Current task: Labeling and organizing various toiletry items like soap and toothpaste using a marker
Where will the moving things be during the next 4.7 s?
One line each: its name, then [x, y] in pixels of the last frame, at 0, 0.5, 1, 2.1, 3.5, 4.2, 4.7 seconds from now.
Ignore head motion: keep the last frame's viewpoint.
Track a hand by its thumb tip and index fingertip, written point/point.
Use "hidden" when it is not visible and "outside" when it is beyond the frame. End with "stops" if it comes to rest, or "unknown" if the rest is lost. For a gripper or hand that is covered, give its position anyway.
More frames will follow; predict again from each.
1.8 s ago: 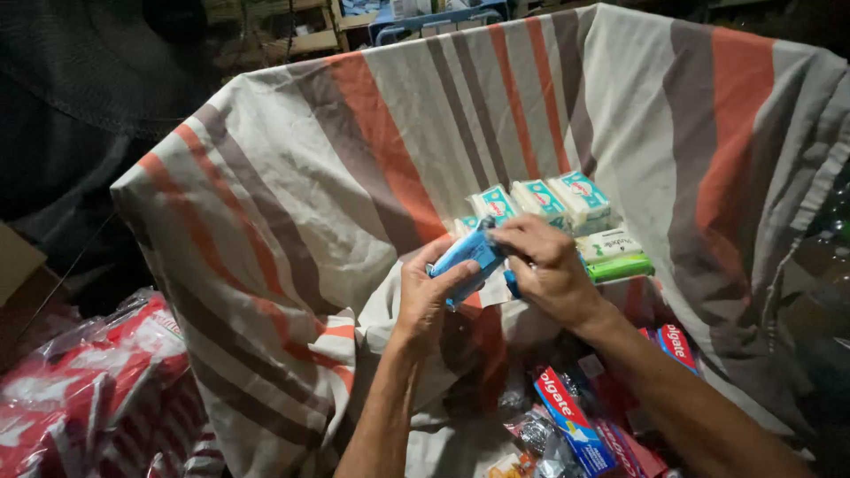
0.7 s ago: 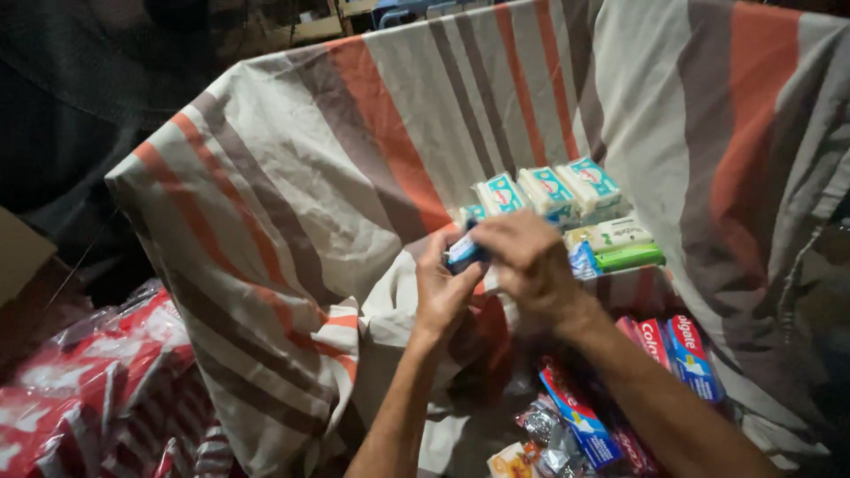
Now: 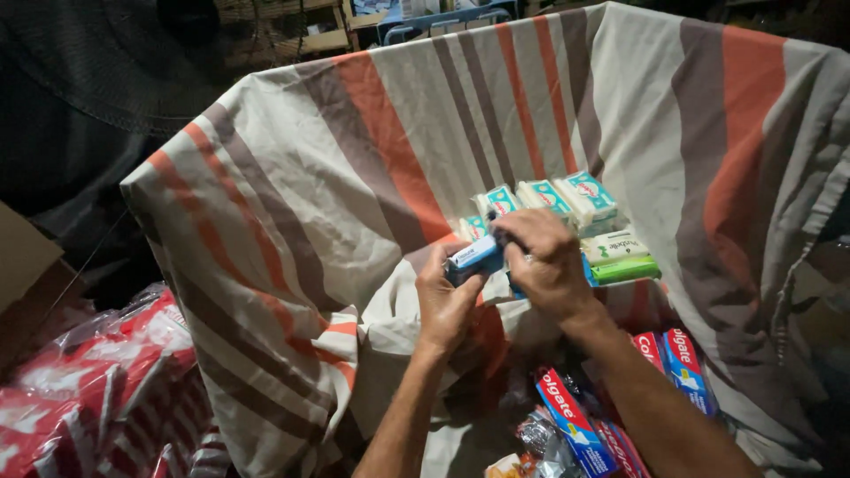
blue and white wrapped soap bar: [473, 259] [472, 253] [461, 248] [465, 254] [439, 245] [461, 262] [465, 264]
small dark blue cloth: [498, 228] [526, 219] [509, 227] [504, 239] [463, 262] [506, 233] [490, 242]
left hand: [482, 273]/[469, 248] [482, 270]/[461, 245] [475, 258]/[448, 241] [473, 270]/[460, 243] [441, 248]/[437, 242] [473, 258]/[469, 247] [482, 267]/[468, 240]
right hand: [509, 241]/[493, 226] [530, 221]/[516, 210] [506, 236]/[498, 220] [504, 241]/[492, 231] [471, 283]/[454, 271] [508, 239]/[495, 225] [496, 250]/[480, 239]

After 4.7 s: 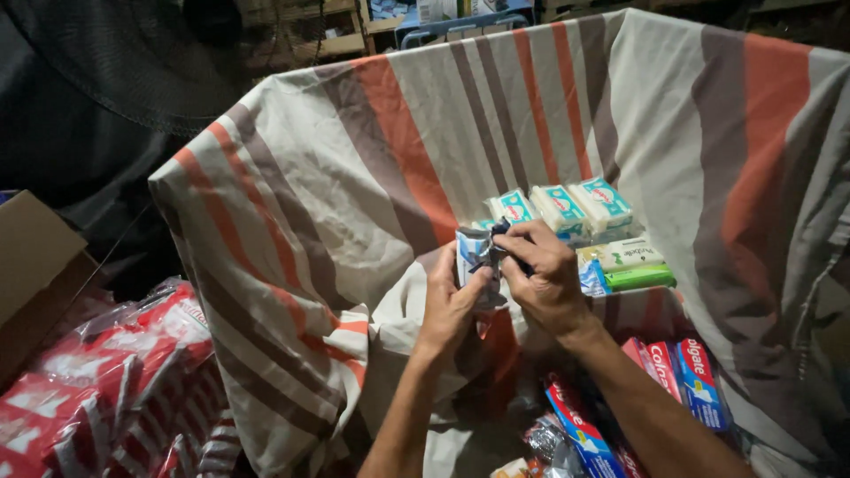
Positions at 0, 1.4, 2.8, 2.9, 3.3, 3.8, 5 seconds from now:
blue and white wrapped soap bar: [475, 266] [478, 258] [472, 253] [467, 244] [455, 248] [468, 250] [477, 263]
small dark blue cloth: [501, 244] [497, 230] [495, 235] [473, 254] [473, 247] [499, 228] [494, 234]
left hand: [492, 269]/[479, 242] [493, 278]/[483, 243] [482, 262]/[479, 252] [460, 259]/[470, 247] [446, 248]/[449, 232] [470, 254]/[462, 236] [490, 272]/[470, 240]
right hand: [507, 252]/[491, 241] [516, 247]/[498, 231] [513, 254]/[495, 236] [487, 278]/[468, 260] [488, 274]/[472, 263] [500, 237]/[497, 220] [504, 245]/[486, 232]

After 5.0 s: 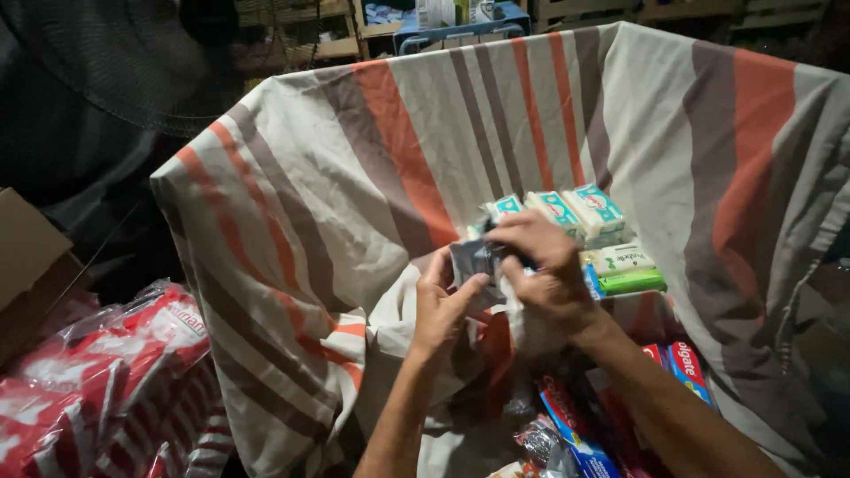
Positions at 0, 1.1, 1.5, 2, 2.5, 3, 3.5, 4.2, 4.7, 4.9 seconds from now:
blue and white wrapped soap bar: [475, 268] [452, 277] [470, 271] [455, 266] [478, 269] [467, 273] [472, 264] [459, 259] stops
small dark blue cloth: [494, 239] [450, 259] [516, 242] [522, 270] [534, 251] [484, 245] [525, 232] [504, 249] [500, 254] [522, 266]
left hand: [489, 277]/[469, 245] [474, 292]/[475, 253] [479, 278]/[464, 241] [462, 261]/[435, 234] [492, 277]/[469, 244] [494, 282]/[484, 259] [487, 270]/[470, 247] [472, 263]/[458, 242] stops
right hand: [504, 250]/[487, 237] [458, 288]/[442, 268] [520, 241]/[507, 234] [522, 277]/[513, 262] [519, 261]/[520, 241] [499, 268]/[476, 255] [533, 238]/[525, 229] [506, 261]/[495, 254] [502, 259]/[493, 251] [526, 264]/[515, 260]

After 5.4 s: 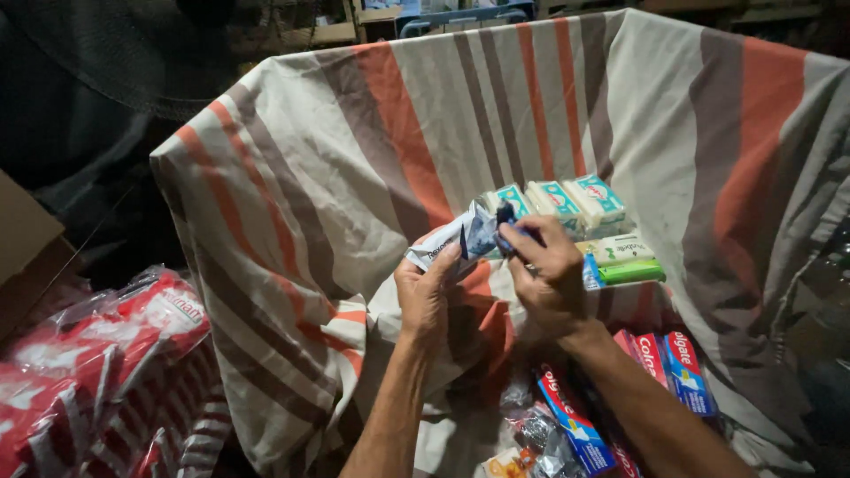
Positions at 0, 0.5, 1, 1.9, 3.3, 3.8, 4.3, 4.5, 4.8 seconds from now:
blue and white wrapped soap bar: [452, 242] [445, 237] [449, 234] [462, 245] [466, 254] [461, 249] [471, 258] [479, 252] [471, 247]
small dark blue cloth: [507, 227] [489, 252] [519, 208] [506, 221] [488, 215] [459, 256] [492, 217] [515, 213] [513, 222]
left hand: [463, 242]/[453, 227] [436, 239]/[433, 231] [447, 241]/[434, 224] [477, 259]/[458, 231] [482, 275]/[461, 228] [477, 275]/[470, 245] [479, 277]/[468, 247] [482, 275]/[468, 244] [476, 265]/[456, 237]
right hand: [514, 248]/[500, 229] [481, 261]/[479, 240] [521, 215]/[515, 200] [511, 228]/[505, 216] [498, 245]/[479, 225] [468, 280]/[450, 266] [498, 244]/[484, 225] [524, 222]/[508, 205] [515, 231]/[502, 217]

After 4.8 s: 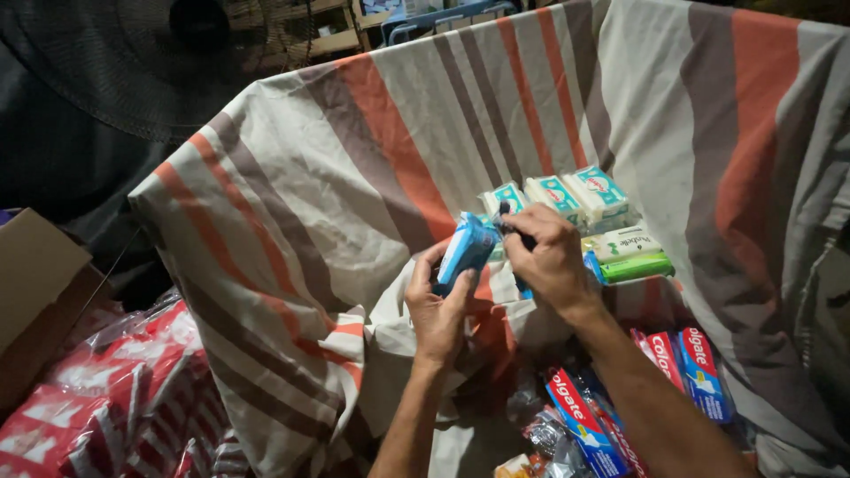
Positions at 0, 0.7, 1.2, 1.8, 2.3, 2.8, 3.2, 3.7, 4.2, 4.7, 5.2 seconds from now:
blue and white wrapped soap bar: [466, 252] [429, 234] [418, 238] [414, 249] [410, 249] [428, 254] [425, 253] [416, 252] [415, 251] [432, 255] [455, 260]
small dark blue cloth: [507, 224] [454, 262] [458, 254] [459, 243] [458, 260] [456, 233] [450, 239] [466, 252] [456, 269] [461, 240] [477, 225]
left hand: [472, 270]/[451, 244] [432, 254]/[418, 238] [427, 253]/[413, 242] [441, 252]/[416, 246] [434, 252]/[409, 247] [460, 281]/[455, 263] [458, 275]/[449, 254] [438, 255]/[431, 254] [436, 259]/[431, 263] [463, 267]/[445, 245] [471, 282]/[461, 256]
right hand: [511, 233]/[496, 219] [468, 284]/[447, 272] [460, 277]/[451, 268] [470, 264]/[454, 250] [453, 281]/[448, 277] [470, 262]/[454, 242] [462, 267]/[444, 247] [463, 272]/[461, 276] [459, 285]/[458, 286] [474, 256]/[455, 239] [484, 247]/[468, 229]

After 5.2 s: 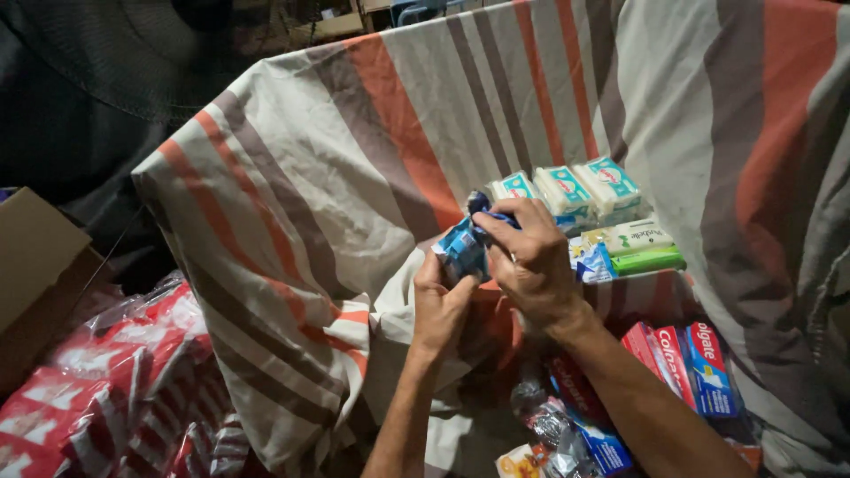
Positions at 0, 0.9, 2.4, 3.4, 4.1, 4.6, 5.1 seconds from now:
small dark blue cloth: [485, 214] [484, 252] [469, 226] [473, 224] [487, 231] [481, 235] [479, 235]
right hand: [492, 236]/[476, 218] [496, 260]/[486, 260] [483, 255]/[461, 236] [484, 252]/[469, 241] [501, 243]/[480, 232] [492, 250]/[474, 240] [489, 248]/[471, 237]

